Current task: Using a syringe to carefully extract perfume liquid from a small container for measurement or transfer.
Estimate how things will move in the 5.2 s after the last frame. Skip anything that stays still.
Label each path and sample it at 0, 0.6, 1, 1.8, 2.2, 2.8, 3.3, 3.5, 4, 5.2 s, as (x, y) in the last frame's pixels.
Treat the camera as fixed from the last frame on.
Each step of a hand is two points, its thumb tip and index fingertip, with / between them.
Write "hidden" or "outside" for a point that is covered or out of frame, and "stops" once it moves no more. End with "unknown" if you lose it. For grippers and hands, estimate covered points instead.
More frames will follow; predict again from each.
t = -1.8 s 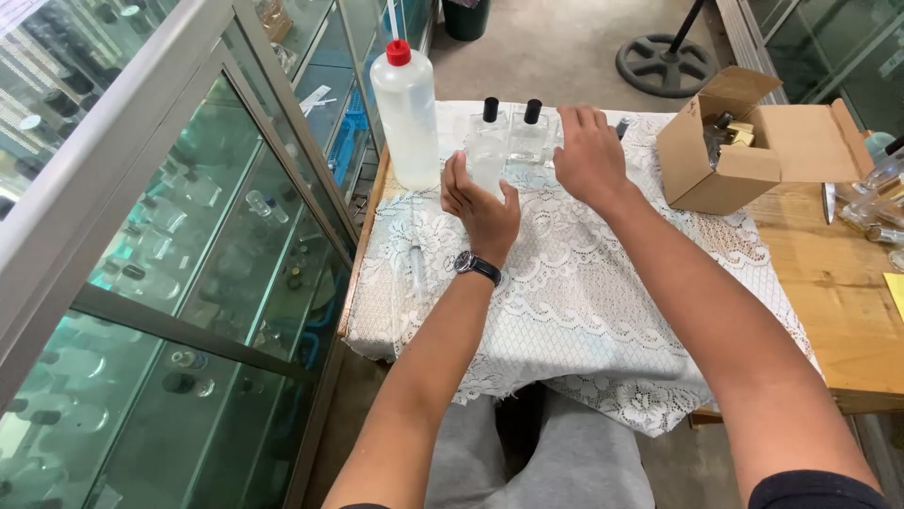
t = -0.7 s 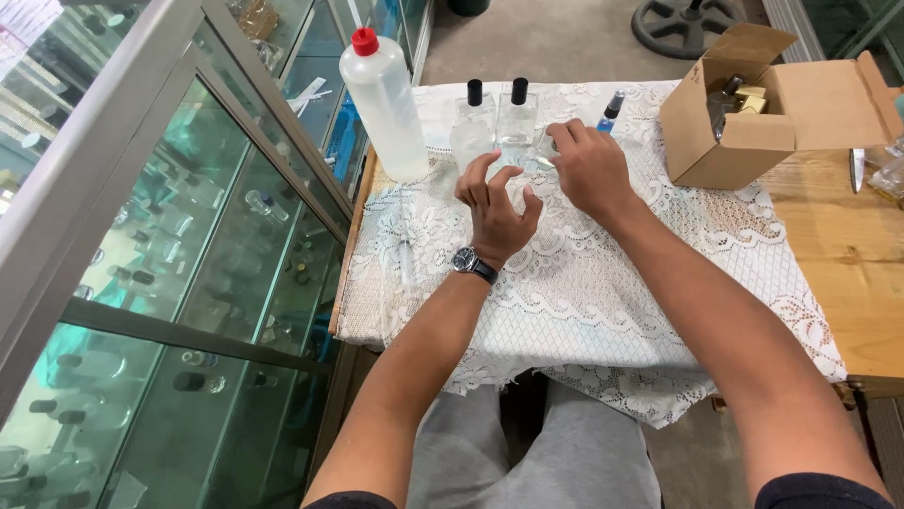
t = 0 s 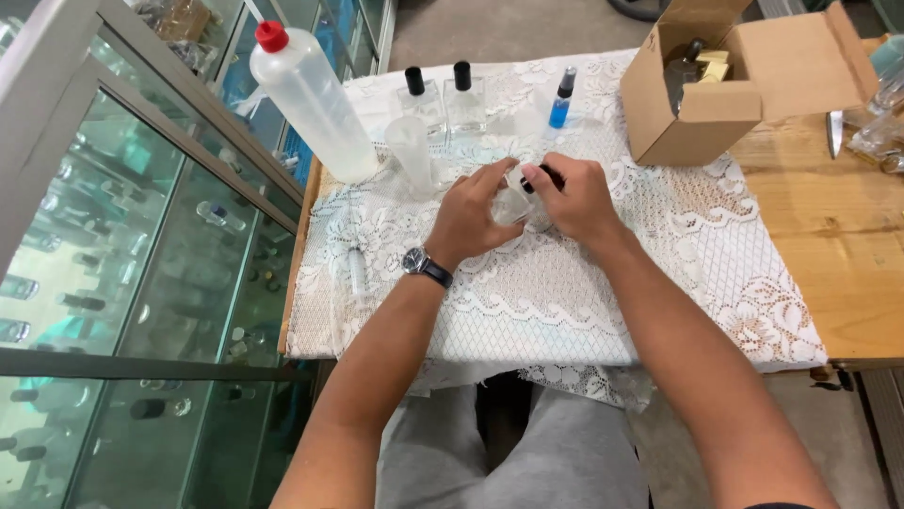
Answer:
square clear glass perfume bottle: (511, 202) (510, 197) (490, 182) (486, 181) (483, 178) (484, 178) (494, 186) (500, 189) stops
black perfume bottle cap: (540, 178) (556, 165) (574, 145) (564, 131) stops
large clear plastic syringe: hidden hidden (556, 176) (587, 126) (581, 130) (574, 135) (567, 140) (571, 140) (606, 146) (599, 133)
left hand: (526, 223)/(518, 161) (528, 219)/(512, 164) (518, 198)/(487, 155) (511, 196)/(481, 157) (510, 194)/(477, 153) (510, 195)/(479, 155) (517, 201)/(493, 157) (521, 207)/(500, 160) stops
right hand: (525, 160)/(545, 193) (536, 167)/(542, 170) (565, 150)/(564, 137) (597, 127)/(605, 122) (657, 135)/(654, 147) (701, 120)/(654, 138) (610, 134)/(590, 125) (621, 124)/(592, 115) (660, 125)/(608, 147) (639, 124)/(599, 129)

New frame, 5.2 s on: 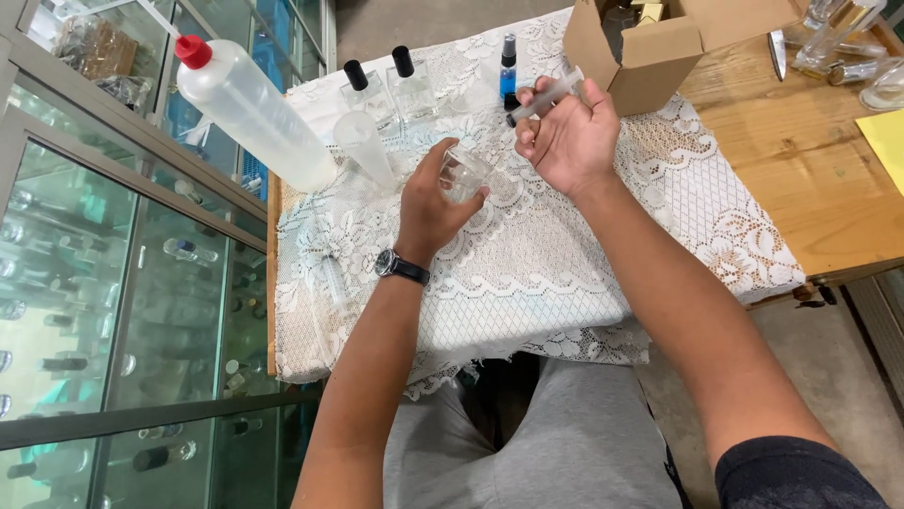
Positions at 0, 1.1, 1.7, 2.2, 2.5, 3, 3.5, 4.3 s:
large clear plastic syringe: (544, 98) (565, 95) (577, 96) (594, 91) (578, 79) (556, 82) (537, 92) (534, 101)
right hand: (581, 81)/(543, 93) (608, 70)/(571, 111) (625, 73)/(576, 118) (653, 71)/(593, 113) (629, 63)/(564, 96) (541, 79)/(593, 45) (530, 90)/(597, 48) (537, 84)/(580, 54)

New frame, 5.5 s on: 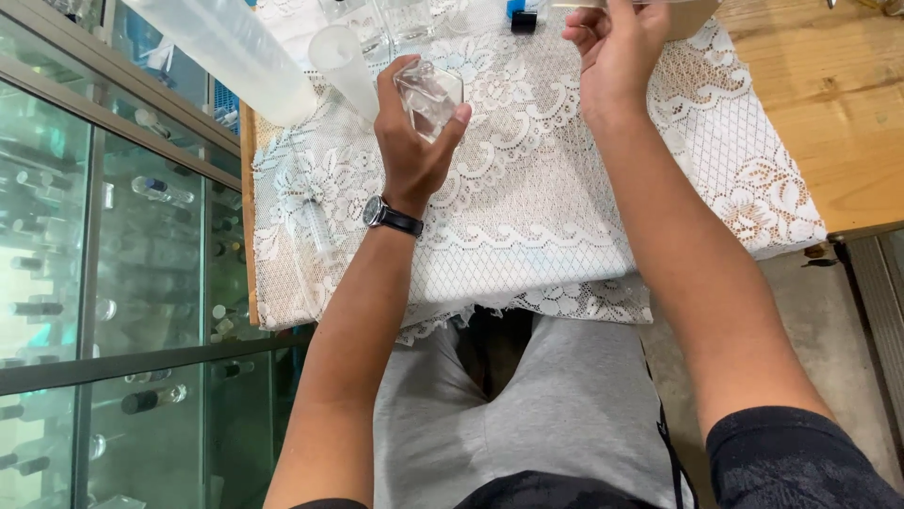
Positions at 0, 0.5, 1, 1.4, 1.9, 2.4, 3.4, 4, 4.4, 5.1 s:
square clear glass perfume bottle: (429, 99) (440, 102) (445, 101) (453, 104) (448, 101) (446, 100) (465, 113) (470, 116) stops
black perfume bottle cap: (524, 23) (524, 23) (524, 23) (526, 41) (508, 36) (501, 51) (486, 83) (493, 88) (498, 85) (506, 89)
large clear plastic syringe: (600, 3) (525, 72) (513, 90) stops
left hand: (467, 102)/(420, 62) (474, 108)/(427, 64) (482, 111)/(431, 64) (482, 117)/(440, 69) (477, 115)/(437, 69) (476, 113)/(434, 68) (485, 132)/(458, 74) (489, 137)/(466, 76) (490, 142)/(469, 80) (491, 139)/(462, 76)
right hand: outside (534, 15)/(519, 30) (525, 36)/(526, 32) (515, 52)/(532, 18) (517, 30)/(523, 34) (557, 19)/(560, 25) (483, 94)/(479, 75) (496, 84)/(484, 52) (477, 96)/(479, 87) (473, 94)/(488, 96)

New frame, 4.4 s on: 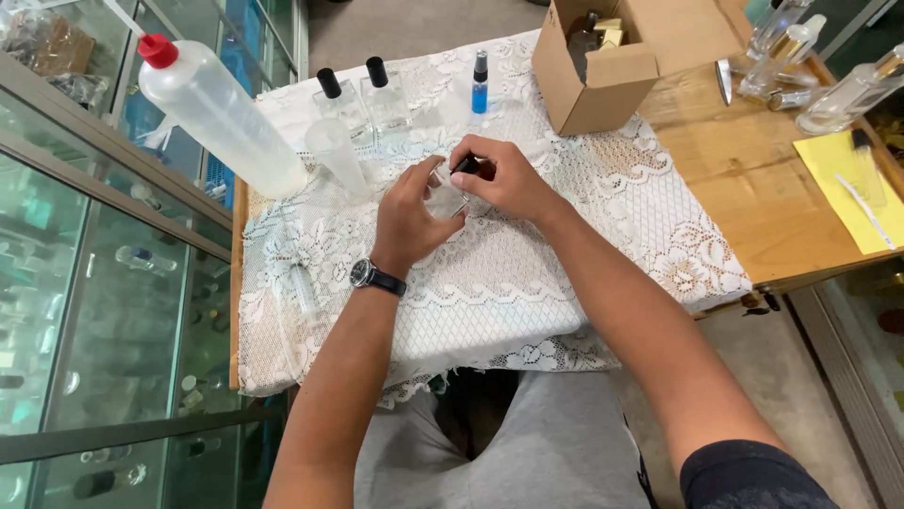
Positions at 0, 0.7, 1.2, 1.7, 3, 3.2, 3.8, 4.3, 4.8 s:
square clear glass perfume bottle: (446, 192) (446, 196) (445, 148) (457, 136) (430, 105) stops
black perfume bottle cap: (466, 167) (472, 170) (464, 129) (457, 116) (426, 73) stops
large clear plastic syringe: (480, 169) (480, 169) (480, 169) (480, 169) (496, 166) (497, 162) (506, 103) (484, 143) (467, 150)
translucent plastic measuring cup: (336, 156) (336, 156) (336, 156) (336, 156) (365, 143) (376, 138) (356, 144) (376, 150) (403, 161)
left hand: (461, 212)/(442, 163) (461, 210)/(436, 159) (452, 197)/(415, 149) (444, 199)/(442, 196) (379, 167)/(360, 154) (388, 166)/(373, 151) (373, 169)/(355, 157) (368, 183)/(356, 150) (388, 183)/(388, 148)
right hand: (449, 176)/(450, 169) (445, 174)/(458, 175) (450, 157)/(456, 137) (454, 147)/(470, 124) (499, 173)/(486, 163) (507, 162)/(497, 158) (520, 117)/(514, 104) (494, 155)/(491, 153) (512, 160)/(470, 124)

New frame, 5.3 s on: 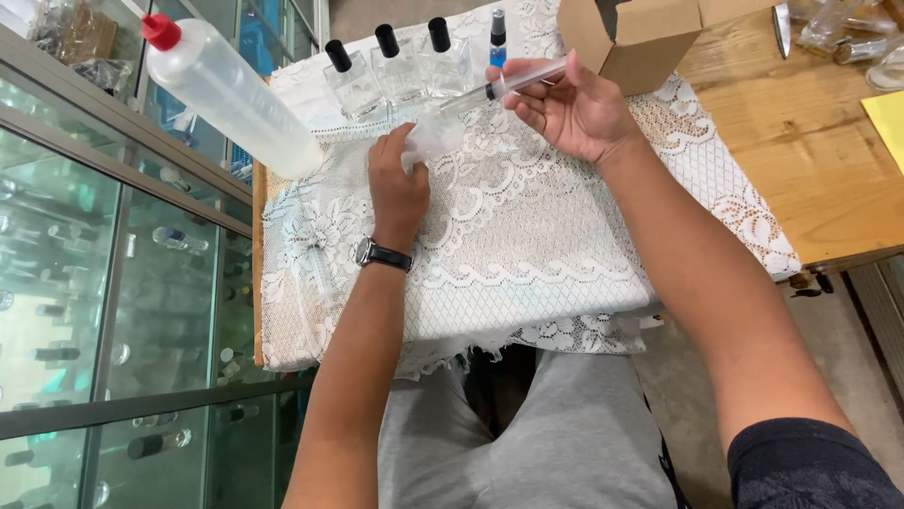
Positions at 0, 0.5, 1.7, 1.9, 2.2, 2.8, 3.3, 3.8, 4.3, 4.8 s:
large clear plastic syringe: (508, 83) (511, 98) (490, 122) (499, 93) (509, 89) (529, 72) (554, 57) (524, 84) (522, 76) (531, 69)
translucent plastic measuring cup: (434, 137) (435, 138) (438, 140) (443, 130) (457, 134) stops
left hand: (411, 163)/(411, 126) (417, 163)/(414, 126) (441, 160)/(428, 129) (456, 159)/(435, 132) (465, 164)/(449, 135) stops
right hand: (577, 51)/(507, 72) (584, 63)/(478, 102) (536, 104)/(522, 112) (545, 90)/(517, 76) (553, 57)/(517, 62) (575, 41)/(527, 54) (612, 27)/(543, 51) (577, 37)/(531, 72) (559, 52)/(522, 56) (570, 39)/(528, 52)

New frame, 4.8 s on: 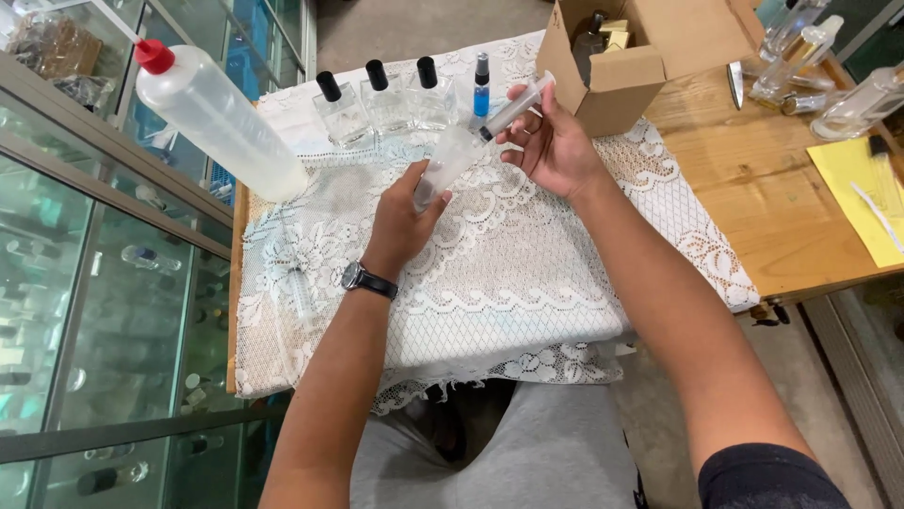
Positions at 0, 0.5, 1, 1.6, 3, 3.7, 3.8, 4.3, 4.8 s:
large clear plastic syringe: (513, 109) (520, 108) (520, 109) (505, 118) (487, 127) (497, 121) (505, 113) (521, 105) (510, 111)
translucent plastic measuring cup: (446, 163) (451, 164) (447, 161) (445, 161) (429, 156) (428, 159) (429, 151) (431, 157) (440, 155)
left hand: (451, 195)/(439, 168) (452, 194)/(442, 169) (451, 195)/(435, 164) (451, 195)/(434, 165) (430, 187)/(412, 178) (434, 176)/(413, 190) (435, 173)/(413, 189) (440, 172)/(417, 187) (442, 176)/(419, 185)
right hand: (549, 84)/(511, 94) (560, 81)/(517, 94) (575, 70)/(517, 102) (549, 88)/(523, 98) (528, 105)/(491, 113) (530, 108)/(498, 103) (541, 96)/(505, 98) (555, 89)/(512, 91) (545, 93)/(499, 101)

